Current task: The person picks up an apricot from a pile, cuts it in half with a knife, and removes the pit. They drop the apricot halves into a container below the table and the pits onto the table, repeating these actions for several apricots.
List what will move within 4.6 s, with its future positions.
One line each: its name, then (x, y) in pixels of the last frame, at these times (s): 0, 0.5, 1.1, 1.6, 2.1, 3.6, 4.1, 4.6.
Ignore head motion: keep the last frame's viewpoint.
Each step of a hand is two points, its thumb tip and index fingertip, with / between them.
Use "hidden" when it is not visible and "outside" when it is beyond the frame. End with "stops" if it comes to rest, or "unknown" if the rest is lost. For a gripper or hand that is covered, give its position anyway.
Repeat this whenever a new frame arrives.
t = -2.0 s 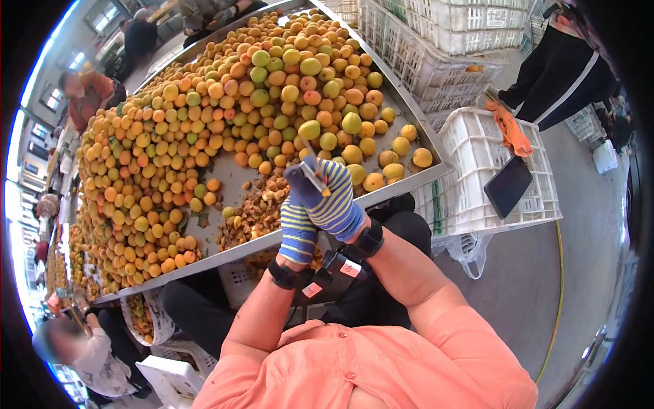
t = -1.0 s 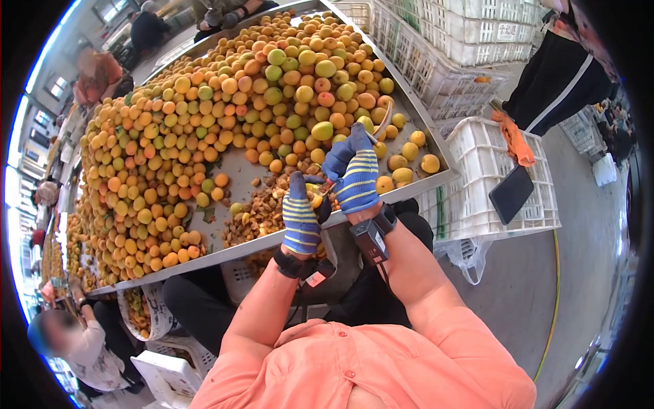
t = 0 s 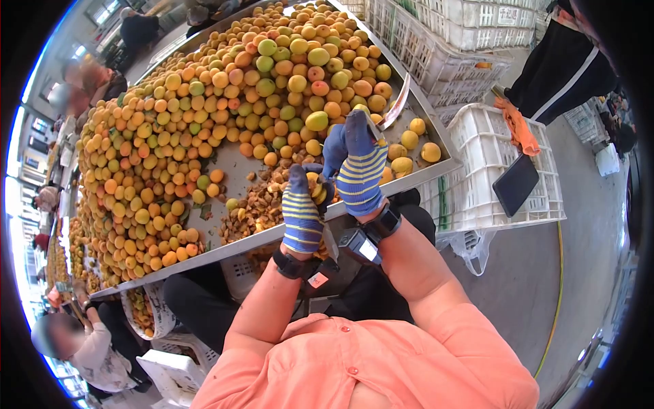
curved knife with red handle: (382, 125) (380, 127) (369, 126) (356, 127) (362, 116) (278, 143) (282, 148) (281, 157)
yellow apricot: (316, 188) (319, 188) (311, 196) (305, 192) (307, 181) (266, 149) (270, 170) (266, 169)
left hand: (291, 165)/(316, 170) (298, 170)/(319, 172) (285, 172)/(310, 178) (283, 168)/(315, 170) (279, 155)/(312, 172) (252, 135)/(265, 137) (263, 154)/(272, 150) (247, 161)/(265, 154)
right hand: (353, 115)/(339, 143) (345, 119)/(337, 140) (356, 113)/(356, 146) (345, 114)/(342, 147) (339, 108)/(330, 141) (267, 157)/(277, 130) (267, 154)/(275, 143) (265, 169)/(263, 154)

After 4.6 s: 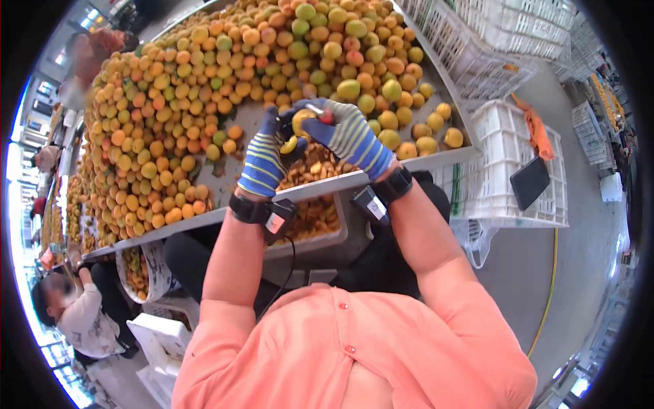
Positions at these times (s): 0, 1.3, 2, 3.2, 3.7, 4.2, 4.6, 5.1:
curved knife with red handle: (321, 113) (303, 121) (285, 132) (235, 146) (208, 155) (193, 155) (203, 145) (202, 152)
yellow apricot: hidden hidden (266, 150) (221, 150) (191, 156) (176, 155) (184, 149) (176, 152)
left hand: (281, 114)/(300, 111) (216, 147)/(201, 154) (249, 147)/(270, 135) (206, 147)/(222, 135) (178, 153)/(189, 143) (164, 154)/(175, 139) (160, 153)/(191, 138) (168, 154)/(179, 134)
right hand: (303, 124)/(300, 108) (306, 131)/(324, 125) (289, 142)/(294, 142) (250, 136)/(250, 170) (208, 169)/(222, 164) (193, 170)/(210, 169) (204, 166)/(223, 163) (202, 168)/(219, 162)

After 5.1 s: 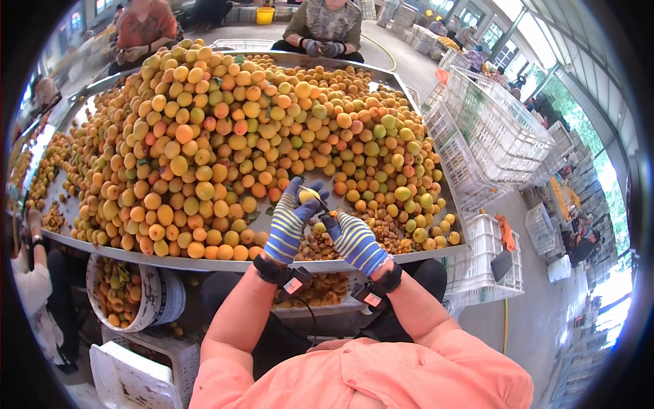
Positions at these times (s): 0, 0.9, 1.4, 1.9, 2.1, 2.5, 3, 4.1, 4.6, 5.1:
curved knife with red handle: (324, 207) (323, 214) (326, 216) (326, 224) (350, 218) (352, 206) (341, 216) (367, 168) (354, 176) (314, 205)
yellow apricot: (308, 196) (310, 204) (310, 205) (306, 208) (314, 213) (336, 218) (323, 209) (318, 223) (312, 215) hidden
left hand: (309, 196)/(307, 180) (301, 196)/(319, 197) (319, 204)/(320, 196) (302, 207)/(310, 198) (311, 208)/(320, 199) (330, 222)/(334, 204) (318, 206)/(321, 195) (305, 200)/(321, 213) (291, 193)/(314, 201) (291, 193)/(309, 201)
right hand: (326, 221)/(334, 221) (325, 225)/(334, 227) (320, 227)/(321, 231) (333, 238)/(330, 255) (340, 236)/(348, 230) (345, 214)/(340, 217) (331, 224)/(338, 223) (360, 166)/(350, 190) (349, 167)/(346, 186) (317, 218)/(323, 210)

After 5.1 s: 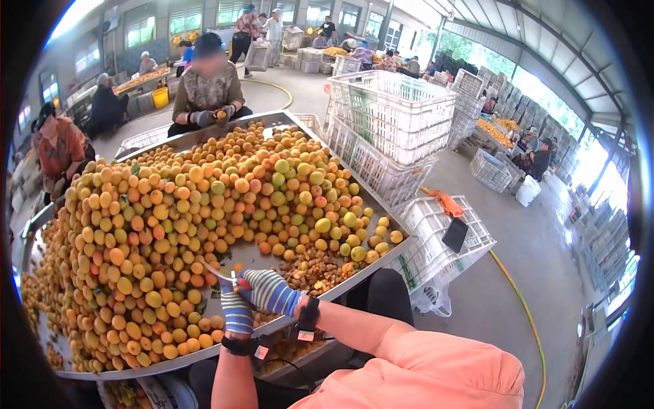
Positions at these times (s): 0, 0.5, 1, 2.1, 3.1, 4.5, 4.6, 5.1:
curved knife with red handle: (233, 280) (235, 285) (253, 278) (296, 284) (277, 274) (258, 281) (261, 285) (261, 289)
left hand: (218, 275)/(236, 274) (236, 279)/(247, 277) (255, 283)/(269, 285) (209, 281)/(194, 276) (244, 277)/(258, 272) (232, 271)/(248, 274) (228, 271)/(247, 275) (237, 272)/(250, 278)
right hand: (240, 290)/(244, 280) (246, 297)/(250, 286) (264, 290)/(266, 278) (296, 292)/(302, 286) (283, 284)/(282, 284) (268, 278)/(273, 298) (266, 284)/(273, 303) (265, 295)/(269, 296)

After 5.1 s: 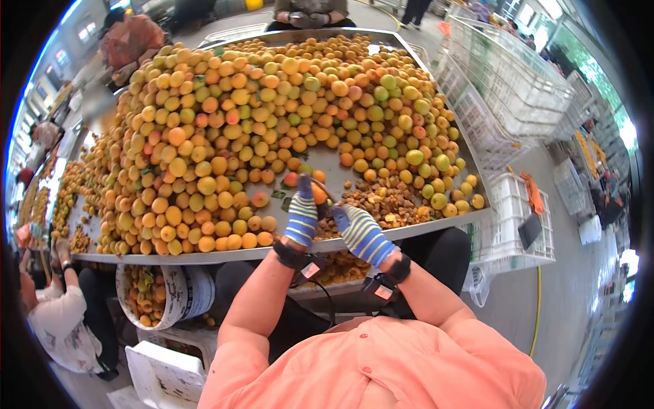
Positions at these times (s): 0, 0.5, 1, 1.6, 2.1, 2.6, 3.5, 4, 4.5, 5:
curved knife with red handle: (333, 202) (337, 200) (335, 196) (341, 207) (365, 195) (351, 184) (357, 188) (382, 207) (391, 221) (388, 214)
orange apricot: (317, 192) (326, 192) (327, 188) (321, 194) (343, 195) (336, 194) (331, 225) hidden hidden hidden
left hand: (312, 176)/(323, 187) (318, 185)/(333, 191) (321, 184)/(332, 182) (333, 189)/(332, 188) (336, 184)/(346, 190) (341, 194)/(336, 189) (325, 211)/(336, 212) (332, 261)/(342, 258) (249, 248)/(232, 237) (295, 205)/(311, 192)
right hand: (336, 211)/(339, 213) (339, 206)/(345, 213) (339, 202)/(338, 206) (332, 212)/(340, 216) (356, 209)/(361, 204) (343, 196)/(345, 197) (352, 199)/(359, 197) (377, 214)/(377, 217) (386, 229)/(393, 227) (379, 226)/(376, 228)

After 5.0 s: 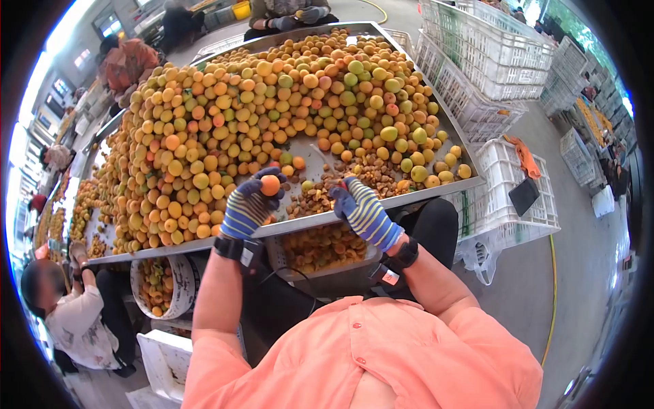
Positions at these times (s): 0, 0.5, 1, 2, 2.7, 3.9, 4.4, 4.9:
curved knife with red handle: (342, 181) (308, 168) (301, 169) (301, 179) (298, 179) (293, 183) (304, 161) (310, 163)
reddish-orange apricot: (270, 185) (296, 180) (292, 178) (286, 171) (289, 171) (286, 170) (297, 173) (293, 180)
left hand: (258, 181)/(274, 170) (284, 172)/(299, 167) (285, 169)/(295, 168) (274, 166)/(283, 161) (284, 166)/(296, 169) (283, 170)/(291, 169) (295, 174)/(294, 166) (285, 171)/(294, 173)
right hand: (334, 193)/(334, 196) (307, 179)/(309, 183) (298, 177)/(300, 179) (300, 189)/(305, 195) (298, 187)/(309, 190) (299, 189)/(304, 210) (293, 177)/(310, 171) (299, 172)/(301, 179)

